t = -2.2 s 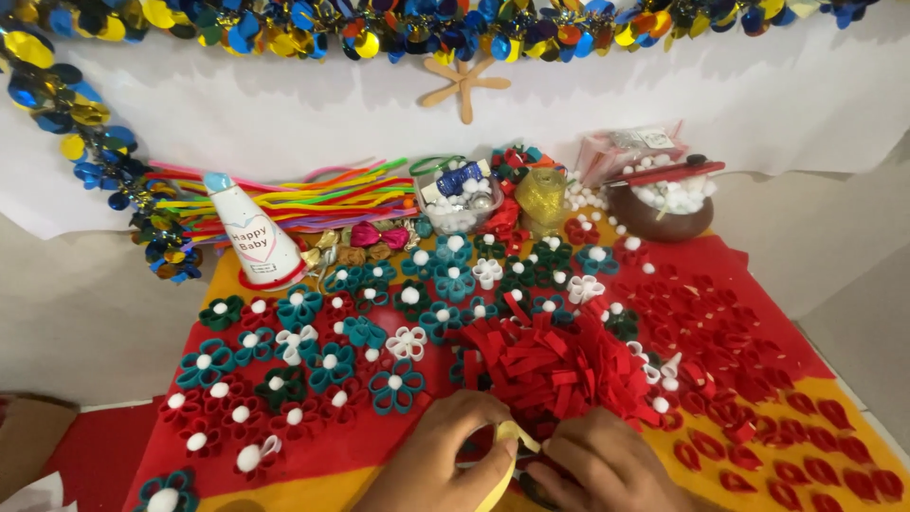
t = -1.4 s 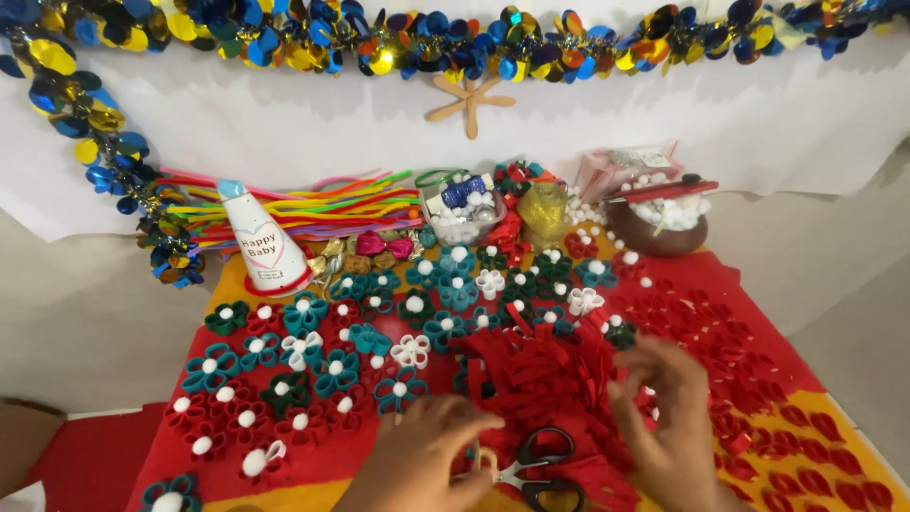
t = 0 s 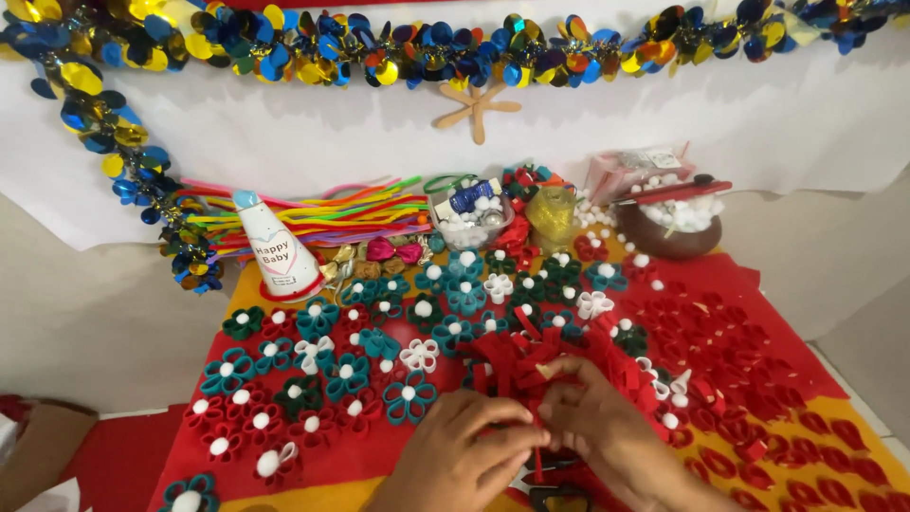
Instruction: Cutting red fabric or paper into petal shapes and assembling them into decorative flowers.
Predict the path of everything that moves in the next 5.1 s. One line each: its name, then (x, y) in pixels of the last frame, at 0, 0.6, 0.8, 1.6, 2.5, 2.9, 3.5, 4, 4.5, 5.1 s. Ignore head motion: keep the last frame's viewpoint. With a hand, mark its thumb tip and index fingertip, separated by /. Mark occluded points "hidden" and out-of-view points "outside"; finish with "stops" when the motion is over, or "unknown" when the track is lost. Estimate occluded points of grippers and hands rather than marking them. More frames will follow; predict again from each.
red felt strip: (539, 434) (520, 425) (518, 426) (517, 430) (523, 428) (513, 427) (501, 419) (504, 423) (509, 425) (511, 431)
small piece of yellow tape: (543, 370) (541, 377) (540, 380) (541, 387) (548, 392) (542, 393) (536, 406) (526, 432) stops
left hand: (522, 453)/(537, 434) (513, 445)/(502, 436) (508, 444)/(495, 437) (508, 448)/(496, 430) (515, 445)/(512, 427) (513, 441)/(510, 426) (509, 435)/(508, 421) (509, 438)/(508, 428) (512, 441)/(511, 430) (517, 450)/(513, 429)
right hand: (549, 413)/(545, 371) (540, 430)/(551, 373) (539, 433)/(551, 377) (532, 446)/(548, 384) (539, 445)/(556, 389) (537, 451)/(551, 391) (553, 432)/(542, 407) (541, 438)/(538, 433) stops

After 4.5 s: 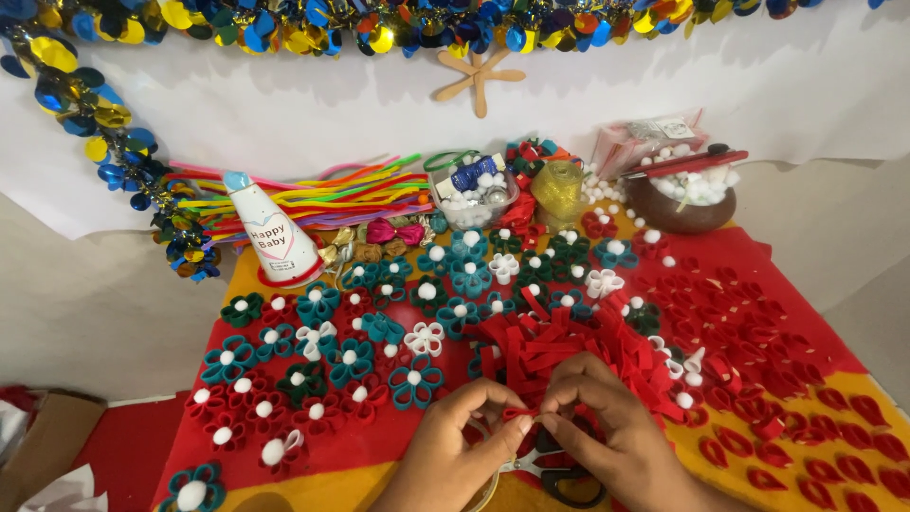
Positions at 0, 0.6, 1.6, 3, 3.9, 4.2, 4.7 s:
red felt strip: (520, 414) (523, 420) (521, 424) (524, 418) (531, 417) (552, 400) (564, 387)
left hand: (524, 431)/(522, 419) (530, 441)/(524, 418) (528, 439)/(522, 423) (531, 435)/(527, 418) (526, 432)/(525, 416) (527, 425)/(528, 380) (534, 432)/(549, 379)
right hand: (552, 423)/(548, 421) (551, 426)/(548, 419) (547, 444)/(545, 428) (549, 435)/(545, 415) (543, 437)/(545, 416) (565, 417)/(573, 410) (567, 407)/(580, 393)

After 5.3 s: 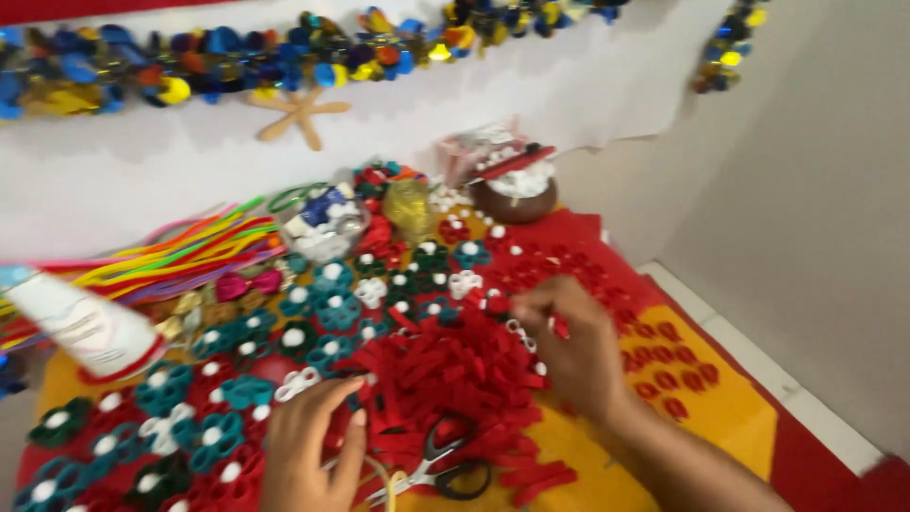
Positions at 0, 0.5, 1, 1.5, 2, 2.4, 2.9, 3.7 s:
yellow tape roll: (369, 489) (369, 489) (369, 489) outside (329, 503) (343, 474) (363, 481) (371, 470)
black-handled scissors: (431, 471) (431, 471) (431, 471) (431, 471) (432, 471) (471, 374) (479, 436) (481, 430)
red felt strip: (499, 304) (619, 348) hidden hidden hidden hidden hidden hidden
left hand: (361, 426)/(359, 385) (368, 427)/(368, 392) (367, 426)/(363, 385) outside/(348, 470) outside/(330, 427) (357, 495)/(344, 410) (371, 508)/(377, 412) (368, 475)/(385, 406)
right hand: (520, 318)/(520, 310) (629, 341)/(626, 341) (604, 364)/(598, 358) (490, 484)/(471, 468) (454, 498)/(432, 464) (478, 425)/(470, 386) (480, 466)/(475, 463) (489, 452)/(478, 459)

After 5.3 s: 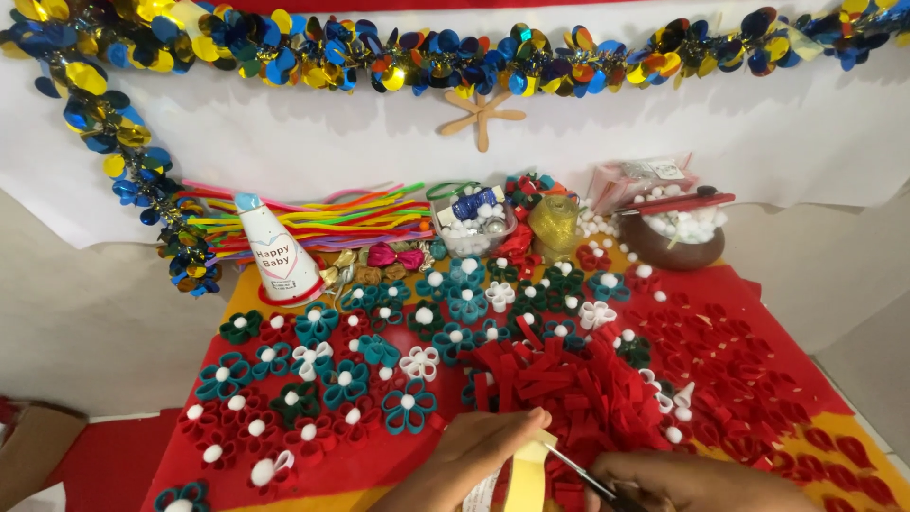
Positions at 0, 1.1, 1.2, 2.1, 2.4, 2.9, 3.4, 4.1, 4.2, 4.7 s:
yellow tape roll: (510, 485) outside outside outside outside outside outside stops
black-handled scissors: hidden outside outside outside outside (592, 470) (566, 473) outside outside outside
small piece of yellow tape: hidden outside outside outside outside (531, 423) (503, 435) (446, 358) (447, 362) (474, 386)
left hand: (510, 490)/(541, 425) outside outside outside outside outside/(524, 467) (500, 450)/(496, 442) (450, 410)/(441, 368) (452, 414)/(445, 373) (476, 438)/(474, 396)

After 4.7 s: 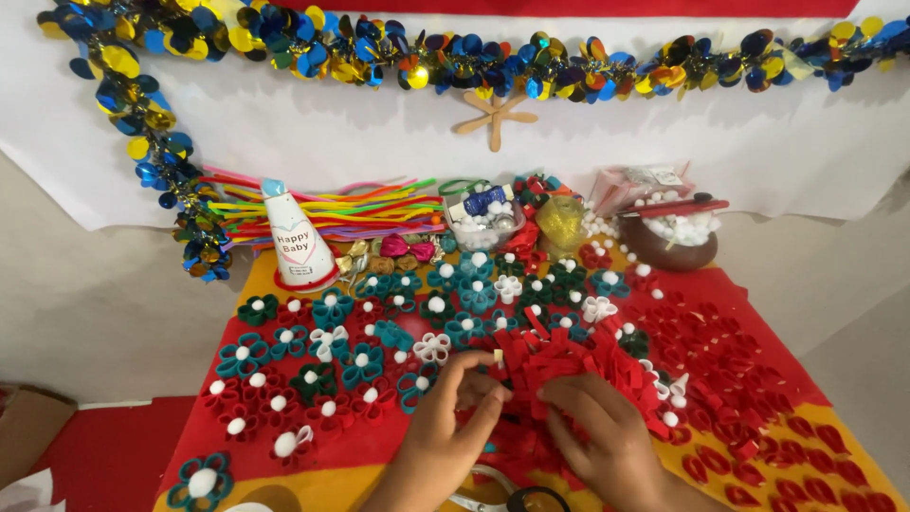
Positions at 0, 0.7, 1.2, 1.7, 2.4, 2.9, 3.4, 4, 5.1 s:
red felt strip: (530, 405) (545, 426) (546, 421) (546, 422) (544, 424) (545, 430) (539, 427) (551, 436) (540, 427)
small piece of yellow tape: (498, 356) (530, 378) (531, 377) (531, 378) (539, 385) (546, 395) (574, 401) (565, 399) (559, 428)
left hand: (500, 402)/(497, 365) (535, 429)/(525, 379) (537, 432)/(525, 379) (539, 433)/(525, 378) (543, 434)/(533, 385) (543, 443)/(543, 397) (542, 442)/(538, 374) (551, 455)/(546, 417) (542, 441)/(541, 423)
right hand: (551, 420)/(543, 394) (555, 444)/(548, 432) (556, 440)/(550, 429) (553, 443)/(549, 431) (557, 439)/(553, 423) (559, 440)/(557, 415) (580, 427)/(580, 405) (561, 446)/(577, 397) (576, 441)/(563, 432)

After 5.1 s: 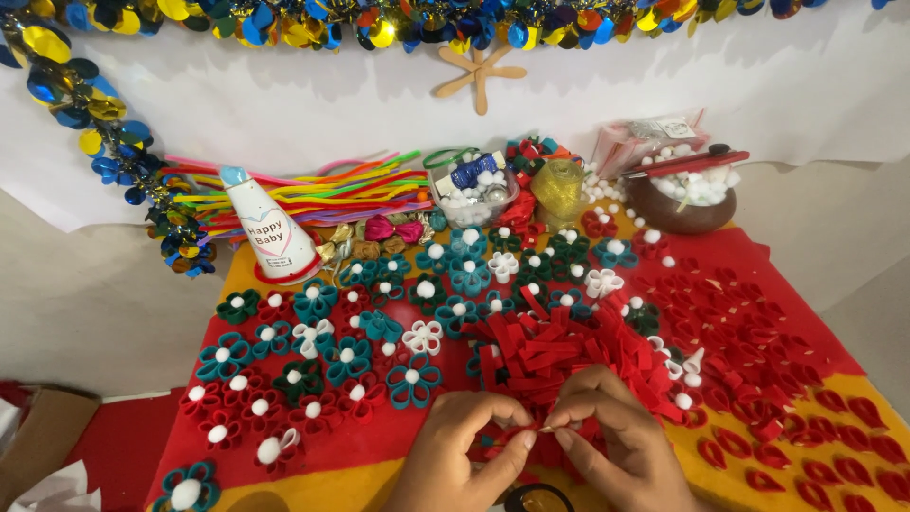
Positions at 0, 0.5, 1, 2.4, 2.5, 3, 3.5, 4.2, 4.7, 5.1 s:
red felt strip: (523, 431) (524, 429) (523, 424) (536, 425) (536, 426) (547, 407) (568, 388) (789, 330) (859, 372) (824, 373)
left hand: (526, 447)/(524, 427) (528, 448)/(525, 424) (526, 442)/(524, 421) (531, 429)/(525, 429) (532, 428)/(523, 426) (524, 426)/(518, 383) (535, 438)/(544, 382) (518, 432)/(525, 387) (474, 427)/(487, 394) (481, 420)/(499, 392)
right hand: (565, 442)/(550, 433) (564, 440)/(549, 428) (567, 440)/(544, 427) (552, 441)/(542, 424) (548, 445)/(540, 425) (563, 431)/(572, 423) (580, 411)/(590, 396) (797, 340)/(790, 340) (881, 379)/(870, 387) (842, 381)/(839, 383)

